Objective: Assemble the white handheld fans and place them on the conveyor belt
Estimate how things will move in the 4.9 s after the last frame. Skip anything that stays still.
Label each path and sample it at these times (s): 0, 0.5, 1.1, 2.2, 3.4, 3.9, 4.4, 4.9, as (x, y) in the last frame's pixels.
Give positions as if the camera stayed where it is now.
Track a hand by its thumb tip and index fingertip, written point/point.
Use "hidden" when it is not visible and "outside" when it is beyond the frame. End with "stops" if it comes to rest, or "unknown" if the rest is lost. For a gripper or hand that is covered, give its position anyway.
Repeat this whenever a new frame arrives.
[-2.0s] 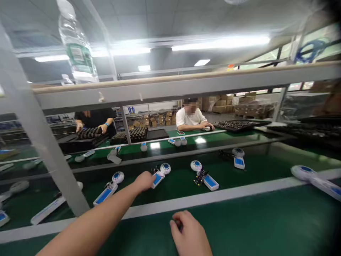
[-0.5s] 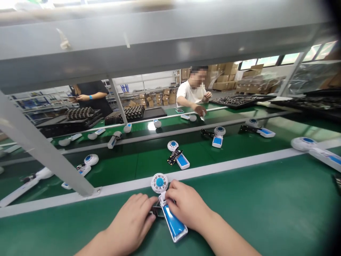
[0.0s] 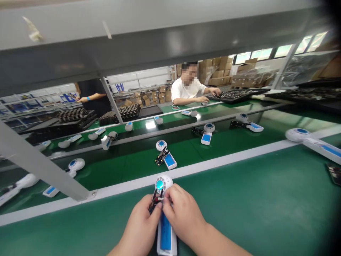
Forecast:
white handheld fan with blue battery: (166, 215) (165, 213) (165, 216) (165, 212) (168, 199) (167, 205) (165, 209) (166, 214)
left hand: (162, 201)/(164, 204) (164, 201)/(164, 200) (161, 206)/(168, 209) (160, 209)/(170, 202) (168, 235)/(167, 210) (148, 198)/(160, 183) (162, 198)/(165, 195) (161, 205)/(168, 200)
right hand: (168, 199)/(167, 202) (167, 203)/(165, 208) (169, 203)/(167, 207) (169, 203)/(163, 210) (175, 186)/(175, 194) (173, 192)/(167, 196) (170, 201)/(168, 204) (169, 205)/(169, 210)

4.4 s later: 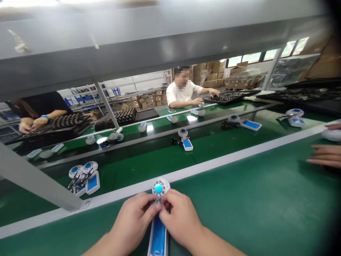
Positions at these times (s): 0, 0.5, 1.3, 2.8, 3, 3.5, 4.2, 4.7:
left hand: (157, 204)/(160, 201) (155, 212)/(163, 207) (152, 218)/(165, 202) unknown
right hand: (165, 207)/(163, 210) (163, 211)/(163, 217) (164, 210)/(164, 219) (169, 195)/(166, 201) (169, 198)/(165, 202) (167, 199)/(163, 203) (165, 208)/(164, 213) (165, 206)/(163, 213)

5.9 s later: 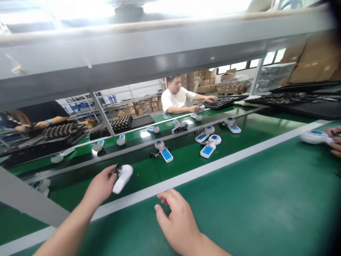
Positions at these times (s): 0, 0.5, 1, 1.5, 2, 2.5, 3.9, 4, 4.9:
white handheld fan with blue battery: (123, 178) (42, 191) stops
white handheld fan with blue battery: (164, 151) (164, 151) (155, 158) (159, 208) (155, 204) hidden (141, 131) stops
white handheld fan with blue battery: (205, 134) (205, 134) (205, 134) (205, 134) (205, 134) (205, 134) (162, 216) (162, 215) (159, 226)
left hand: (120, 173)/(119, 168) (150, 154)/(149, 151) (153, 156)/(151, 155) (157, 204)/(155, 200) (165, 207)/(163, 192) unknown
right hand: (162, 207)/(157, 201) (162, 206)/(157, 200) (171, 189)/(166, 191) (171, 192)/(169, 200) (167, 189)/(164, 194) (168, 190)/(164, 180) (166, 194)/(163, 197) (165, 195)/(163, 200) (162, 215)/(162, 220)

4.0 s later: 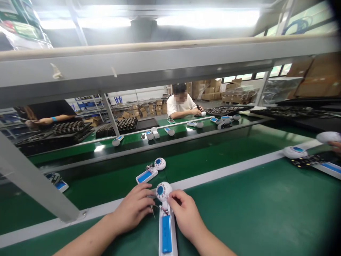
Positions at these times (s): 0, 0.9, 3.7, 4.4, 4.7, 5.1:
white handheld fan with blue battery: (166, 217) (161, 228) (99, 172) stops
white handheld fan with blue battery: hidden hidden (202, 155) (168, 208) (165, 207) (167, 204)
left hand: (149, 209)/(155, 208) (156, 216)/(162, 211) (197, 142)/(194, 142) (162, 184)/(161, 177) (165, 189)/(167, 195) (157, 195)/(162, 189)
right hand: (169, 198)/(167, 203) (165, 218)/(165, 222) (237, 151)/(233, 147) (184, 190)/(179, 184) (172, 205)/(166, 203) (179, 189)/(175, 191)

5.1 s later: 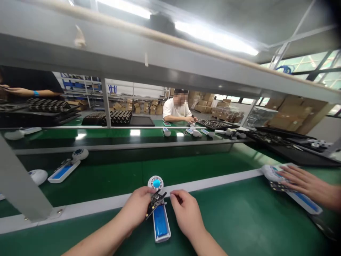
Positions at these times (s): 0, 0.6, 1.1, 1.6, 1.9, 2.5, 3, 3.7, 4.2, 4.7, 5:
white handheld fan with blue battery: (159, 209) (158, 198) (161, 202) (161, 202) (163, 205) (160, 213) (161, 214) (161, 214) (165, 155) (145, 163) (145, 163)
white handheld fan with blue battery: hidden hidden (185, 158) (185, 158) (185, 158) (185, 158) (185, 158) (185, 158) (185, 158) (182, 157) (175, 206)
left hand: (150, 198)/(155, 192) (149, 196)/(149, 200) (159, 207)/(159, 200) (161, 201)/(163, 204) (163, 208)/(168, 212) (163, 209)/(167, 217) (162, 211)/(163, 221) (164, 220)/(159, 224) (143, 157)/(133, 152) (175, 156)/(171, 153) (168, 181)/(172, 173)
right hand: (174, 194)/(169, 196) (171, 204)/(170, 197) (160, 229)/(166, 199) (177, 205)/(177, 187) (173, 207)/(173, 189) (170, 218)/(168, 205) (169, 219)/(164, 202) (170, 216)/(162, 200) (177, 195)/(177, 179) (190, 187)/(191, 175) (193, 188)/(192, 196)

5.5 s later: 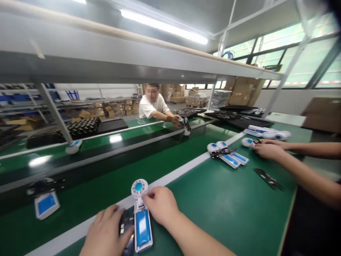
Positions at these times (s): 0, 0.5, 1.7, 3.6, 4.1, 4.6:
white handheld fan with blue battery: (141, 214) (131, 209) (132, 221) hidden (59, 191) (59, 191)
white handheld fan with blue battery: hidden (194, 139) (194, 139) (178, 141) (159, 151) (146, 208)
left hand: (131, 221)/(126, 212) (134, 208)/(130, 197) (131, 222)/(139, 214) (179, 149)/(175, 145) (154, 148)/(150, 147) (143, 197)/(143, 194)
right hand: (147, 196)/(146, 202) (146, 203)/(142, 206) (143, 219)/(143, 227) unknown

